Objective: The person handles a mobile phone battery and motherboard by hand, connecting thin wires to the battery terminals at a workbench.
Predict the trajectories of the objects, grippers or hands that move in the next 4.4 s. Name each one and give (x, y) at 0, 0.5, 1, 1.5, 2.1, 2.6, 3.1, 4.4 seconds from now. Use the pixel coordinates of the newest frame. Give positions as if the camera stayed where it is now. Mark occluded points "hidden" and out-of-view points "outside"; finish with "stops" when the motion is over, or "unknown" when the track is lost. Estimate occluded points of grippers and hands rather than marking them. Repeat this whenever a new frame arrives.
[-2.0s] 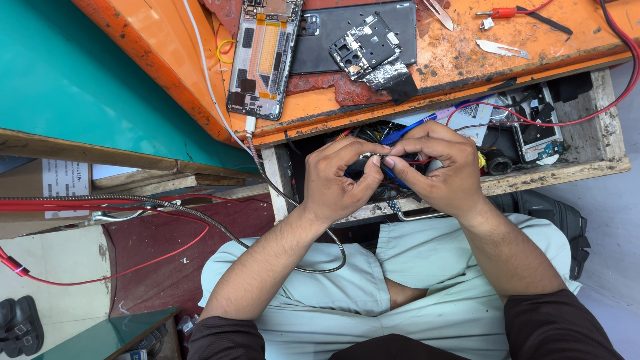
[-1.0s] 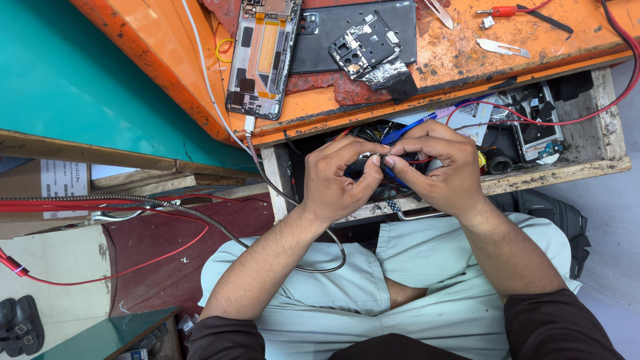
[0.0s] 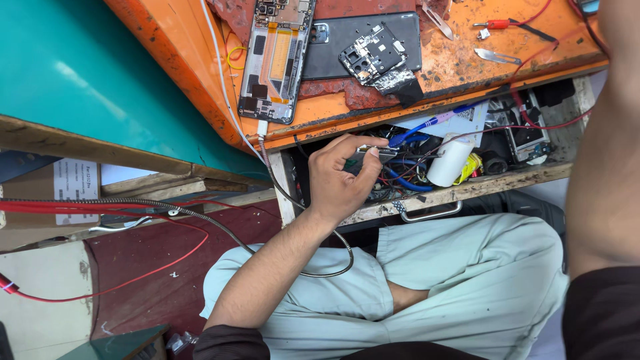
thin red and black power wires: (528, 127) (522, 108) (509, 133) (524, 139) stops

